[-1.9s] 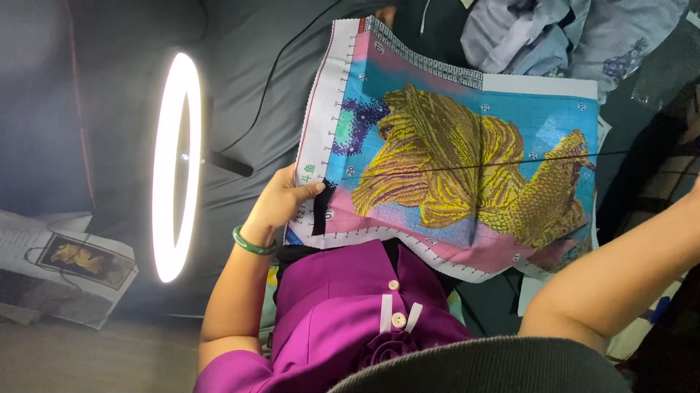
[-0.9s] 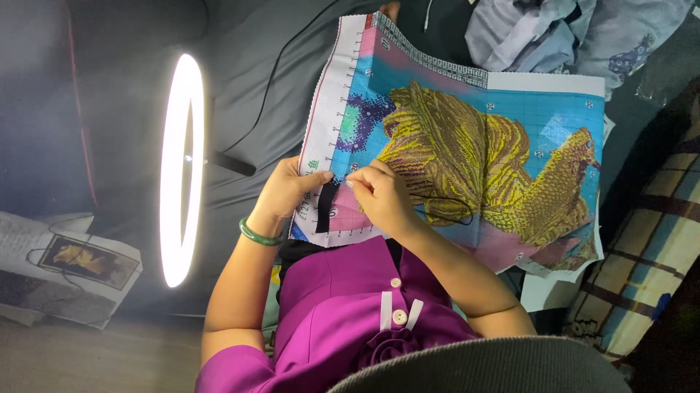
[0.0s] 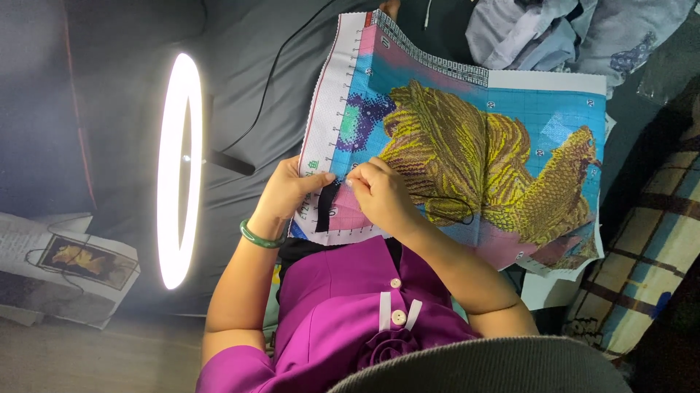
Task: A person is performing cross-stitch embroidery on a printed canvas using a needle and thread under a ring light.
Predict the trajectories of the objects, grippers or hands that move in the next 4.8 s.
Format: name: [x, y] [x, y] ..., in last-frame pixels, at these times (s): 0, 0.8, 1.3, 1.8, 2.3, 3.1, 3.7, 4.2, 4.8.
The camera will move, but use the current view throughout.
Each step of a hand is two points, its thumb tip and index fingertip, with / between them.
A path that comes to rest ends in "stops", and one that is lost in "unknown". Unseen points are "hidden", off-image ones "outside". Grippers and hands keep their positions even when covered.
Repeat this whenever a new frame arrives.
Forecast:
needle with black thread: [345, 181] [350, 183] [339, 178] [434, 201] [387, 195] [342, 188] [342, 187] [340, 181] [342, 180]
left hand: [337, 181]/[331, 173] [346, 179]/[341, 166] [342, 190]/[333, 161] [333, 186]/[328, 155] [341, 187]/[331, 150] [332, 191]/[324, 160] [333, 189]/[324, 160] [336, 173]/[330, 157] [342, 173]/[334, 158]
right hand: [353, 181]/[350, 181] [357, 179]/[356, 181] [345, 178]/[342, 175] [547, 279]/[526, 255] [665, 220]/[667, 215] [350, 193]/[346, 188] [351, 191]/[346, 188] [348, 181]/[346, 181] [347, 178]/[351, 180]

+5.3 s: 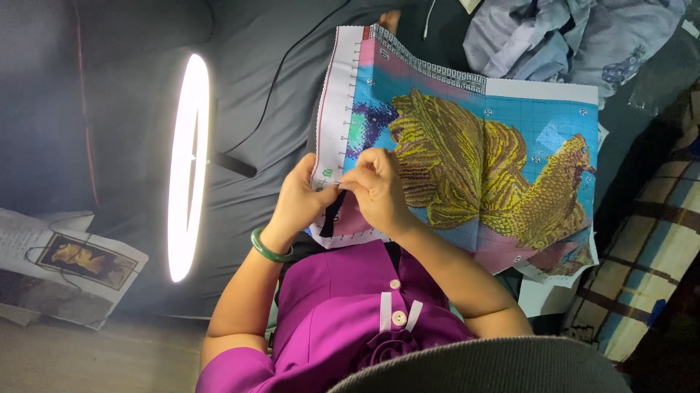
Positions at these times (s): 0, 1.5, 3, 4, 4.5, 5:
needle with black thread: [340, 183] [343, 182] [342, 181] [336, 175] [504, 192] [504, 213]
left hand: [338, 188]/[328, 172] [338, 182]/[330, 166] [333, 174]/[326, 165] [335, 188]/[323, 166] stops
right hand: [340, 178]/[342, 180] [349, 185]/[347, 182] [348, 177]/[349, 182] [339, 179]/[334, 173] [626, 202]/[579, 224] outside

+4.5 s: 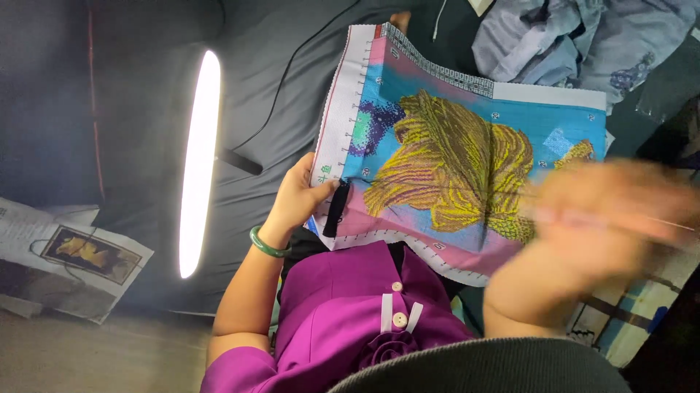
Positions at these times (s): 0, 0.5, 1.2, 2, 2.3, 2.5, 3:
needle with black thread: [514, 196] [511, 217] [348, 179] stops
left hand: [335, 183]/[329, 172] [339, 182]/[335, 168] [348, 179]/[336, 160] [347, 182]/[335, 165] [335, 167]/[332, 162] [338, 164]/[334, 158] [345, 168]/[340, 157]
right hand: [639, 210]/[590, 230] outside [353, 180]/[350, 178] [356, 186]/[350, 182] [353, 180]/[350, 178] [353, 175]/[353, 176] [355, 174]/[356, 180]

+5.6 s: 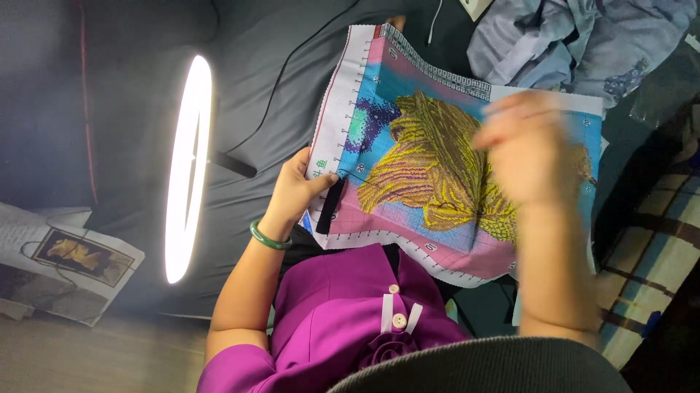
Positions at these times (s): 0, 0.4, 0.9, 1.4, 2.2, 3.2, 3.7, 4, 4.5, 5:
needle with black thread: [465, 164] [344, 174] [346, 175] [349, 174] [345, 175] [603, 76] [345, 172] stops
left hand: [339, 175]/[332, 160] [337, 173]/[327, 163] [338, 175]/[329, 165] [338, 166]/[331, 162] [341, 172]/[334, 157] [333, 179]/[325, 146] [339, 177]/[325, 152] stops
right hand: [511, 119]/[496, 129] [349, 175]/[346, 172] [352, 178]/[348, 174] [355, 175]/[351, 172] [351, 172]/[356, 164] [671, 79]/[671, 89] [349, 166]/[354, 173] [346, 164]/[353, 172] [347, 164]/[354, 173] [347, 156]/[355, 169]

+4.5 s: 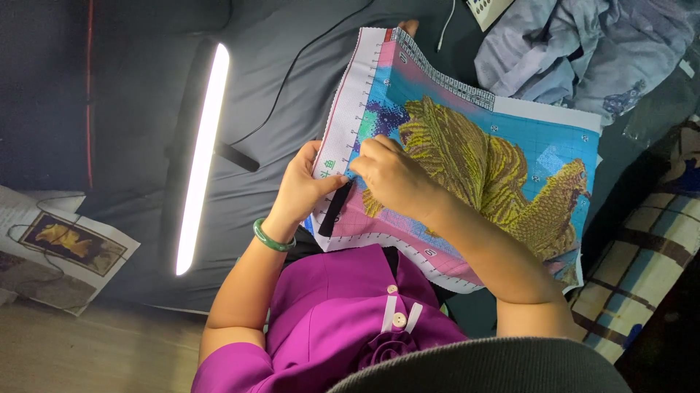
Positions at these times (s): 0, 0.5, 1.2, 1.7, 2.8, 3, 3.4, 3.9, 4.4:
needle with black thread: [352, 172] [350, 171] [354, 170] [354, 171] [357, 175] [360, 178] [360, 176] [357, 176] [371, 189]
left hand: [346, 179]/[336, 154] [344, 177]/[337, 154] [346, 181]/[333, 150] [347, 181]/[333, 148] [346, 184]/[327, 140] [348, 186]/[331, 139] [351, 186]/[335, 138] [347, 180]/[331, 137] [329, 169]/[318, 133]
right hand: [355, 166]/[361, 175] [355, 158]/[362, 171] [356, 161]/[366, 171] [354, 164]/[364, 173] [366, 168]/[360, 173] [369, 164]/[367, 181] [366, 160]/[367, 179] [365, 174]/[355, 178] [451, 239]/[446, 236]

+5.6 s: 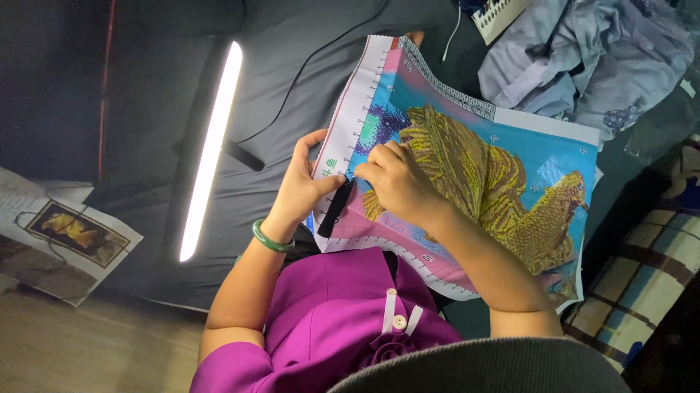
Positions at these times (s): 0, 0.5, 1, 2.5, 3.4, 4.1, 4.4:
printed goldfish cross-stitch canvas: [453, 181] [451, 179] [452, 179] [450, 167] [453, 177] [454, 182] [453, 186]
needle with black thread: [355, 177] [353, 174] hidden [356, 168] [347, 168] [500, 202] hidden
right hand: [363, 170]/[365, 179] [360, 166]/[362, 179] [348, 163]/[360, 175] [350, 165]/[359, 165] [358, 176]/[345, 183] outside/[670, 260] unknown

